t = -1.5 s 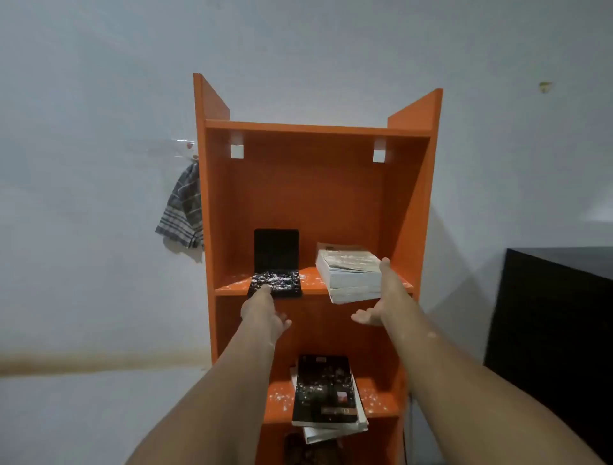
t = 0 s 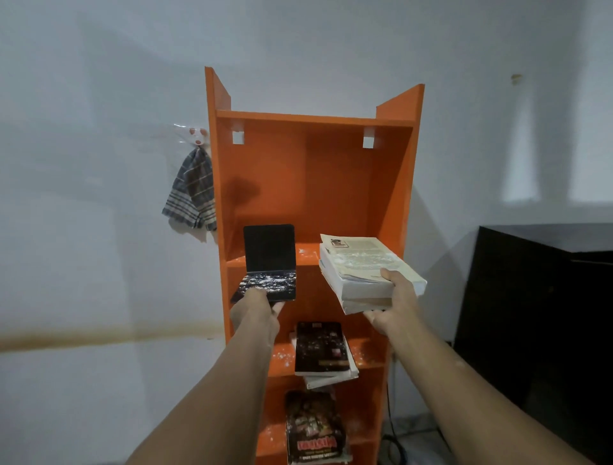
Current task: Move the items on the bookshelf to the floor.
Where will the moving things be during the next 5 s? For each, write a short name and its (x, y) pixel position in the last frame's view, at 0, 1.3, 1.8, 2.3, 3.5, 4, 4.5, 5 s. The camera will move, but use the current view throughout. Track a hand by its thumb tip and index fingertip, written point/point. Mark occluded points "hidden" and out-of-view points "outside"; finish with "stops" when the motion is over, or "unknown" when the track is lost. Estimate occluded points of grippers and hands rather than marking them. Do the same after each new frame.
black metal bookend: (269, 268) outside outside outside outside stops
stack of thick cream paperbacks: (364, 271) outside outside outside outside outside stops
worn Misteri magazine: (315, 427) (315, 427) (315, 427) (315, 427) (315, 427) (315, 427) (315, 427) (328, 428)
left hand: (270, 292)/(259, 293) outside outside outside outside outside outside (273, 433)/(275, 432)
right hand: (371, 270)/(385, 275) outside unknown

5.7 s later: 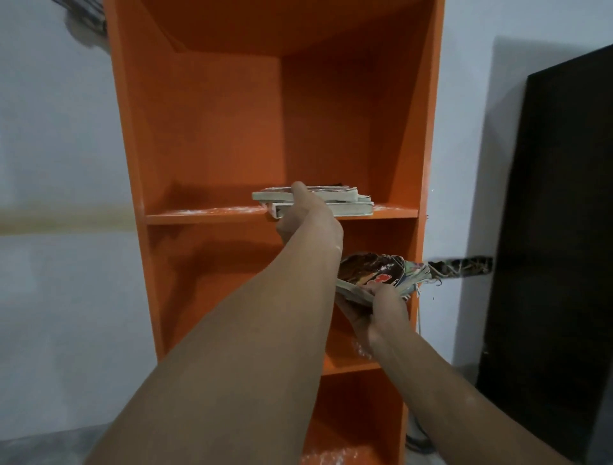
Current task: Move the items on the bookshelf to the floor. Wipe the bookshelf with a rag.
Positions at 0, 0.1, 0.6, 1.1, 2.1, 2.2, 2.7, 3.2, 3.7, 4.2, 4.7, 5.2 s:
pair of books with black top cover: (321, 200) (319, 202) (286, 220) (262, 452) outside outside outside hidden hidden hidden hidden hidden
worn Misteri magazine: (377, 275) (378, 277) (377, 323) (469, 453) outside outside outside outside outside hidden hidden hidden
gray plaid rag: (86, 11) (86, 11) (86, 11) (86, 11) (86, 11) (86, 11) (86, 11) (86, 11) (86, 11) (86, 11) (86, 11) (137, 29)
left hand: (295, 183)/(295, 206) (293, 190)/(287, 212) (260, 204)/(267, 234) (230, 449)/outside outside outside outside outside outside outside outside outside
right hand: (355, 287)/(363, 280) (356, 294)/(363, 282) (361, 356)/(371, 341) outside outside outside outside outside outside outside/(95, 2) outside outside

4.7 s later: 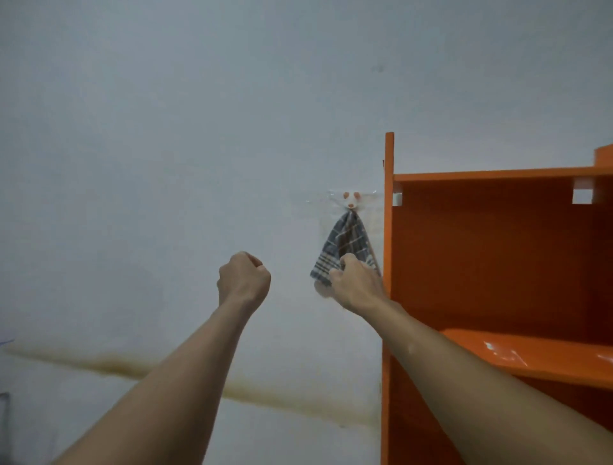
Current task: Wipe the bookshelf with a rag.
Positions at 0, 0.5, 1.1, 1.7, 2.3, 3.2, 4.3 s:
gray plaid rag: (343, 245) (343, 260) (363, 262) (359, 239) (322, 282) (355, 306) (544, 282)
left hand: (251, 271)/(261, 268) (287, 219)/(292, 217) (339, 227)/(334, 227) (338, 210)/(326, 215) (308, 228)/(312, 232) (317, 236)/(329, 227) (580, 244)/(591, 266)
right hand: (335, 267)/(342, 263) (340, 231)/(342, 226) (358, 224)/(359, 224) (353, 206)/(352, 206) (326, 253)/(326, 244) (340, 310)/(343, 304) (605, 282)/(592, 275)

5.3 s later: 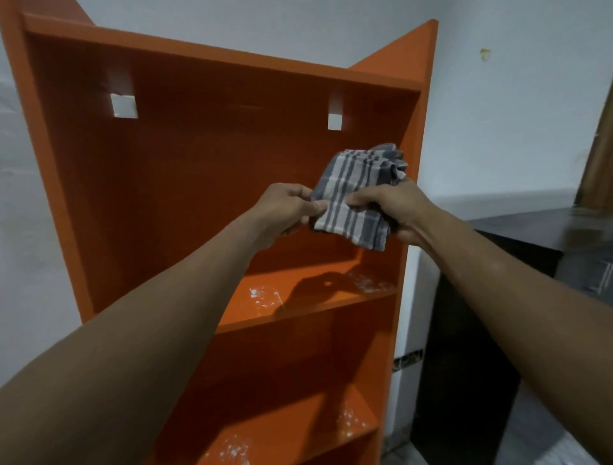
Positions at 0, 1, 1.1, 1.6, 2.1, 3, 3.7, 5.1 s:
gray plaid rag: (358, 195) (321, 256) (324, 258) (360, 281) (376, 260) (356, 286) (323, 258) (293, 265)
left hand: (324, 206)/(322, 208) (303, 282)/(297, 278) (304, 282)/(296, 280) (310, 282)/(301, 283) (309, 282)/(299, 284) (311, 284)/(304, 290) (311, 281)/(302, 291) (231, 284)/(222, 296)
right hand: (348, 206)/(351, 191) (334, 260)/(330, 261) (338, 260)/(330, 262) (377, 279)/(379, 286) (394, 259)/(395, 264) (375, 290)/(353, 287) (338, 262)/(324, 255) (300, 274)/(297, 276)

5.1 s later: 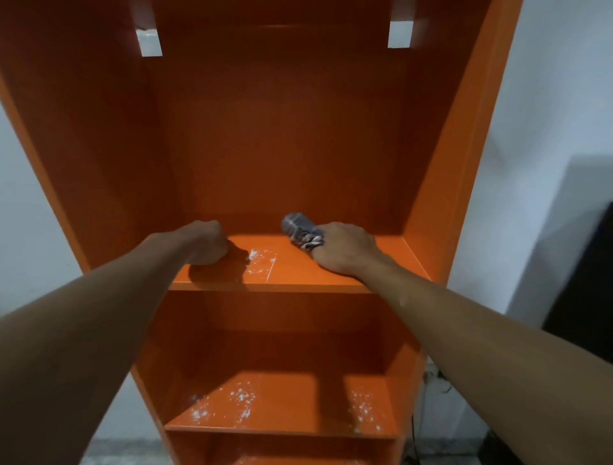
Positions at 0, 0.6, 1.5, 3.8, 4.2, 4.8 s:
gray plaid rag: (304, 232) (295, 217) (195, 282) (169, 225) (142, 244) (80, 327)
left hand: (230, 242)/(224, 252) (220, 243)/(219, 249) (200, 244)/(212, 254) unknown
right hand: (308, 244)/(309, 246) (295, 236)/(291, 220) (216, 298)/(178, 298) (178, 243)/(188, 239) (143, 252)/(157, 253) (105, 322)/(87, 325)

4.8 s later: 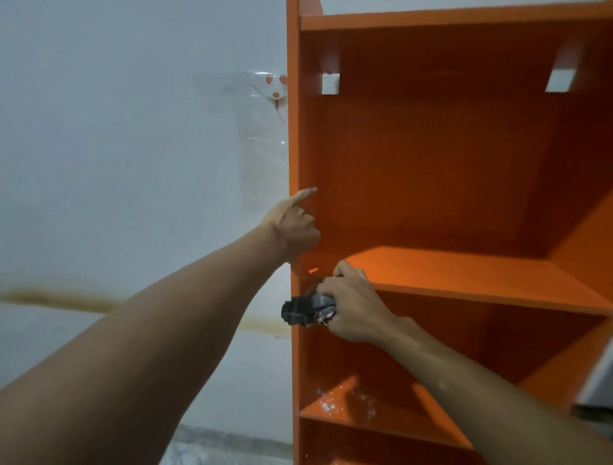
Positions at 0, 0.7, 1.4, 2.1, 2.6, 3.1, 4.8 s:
gray plaid rag: (308, 310) (320, 288) (476, 306) (551, 306) (543, 327) (544, 349) (459, 382)
left hand: (293, 237)/(288, 233) (302, 256)/(303, 245) (387, 283)/(394, 276) (503, 293)/(506, 291) (509, 291)/(498, 285) (515, 297)/(502, 288) (440, 420)/(434, 390)
right hand: (326, 308)/(316, 309) (334, 300)/(312, 285) (492, 318)/(461, 307) (568, 327)/(556, 281) (563, 337)/(565, 314) (561, 360)/(562, 344) (468, 380)/(457, 368)

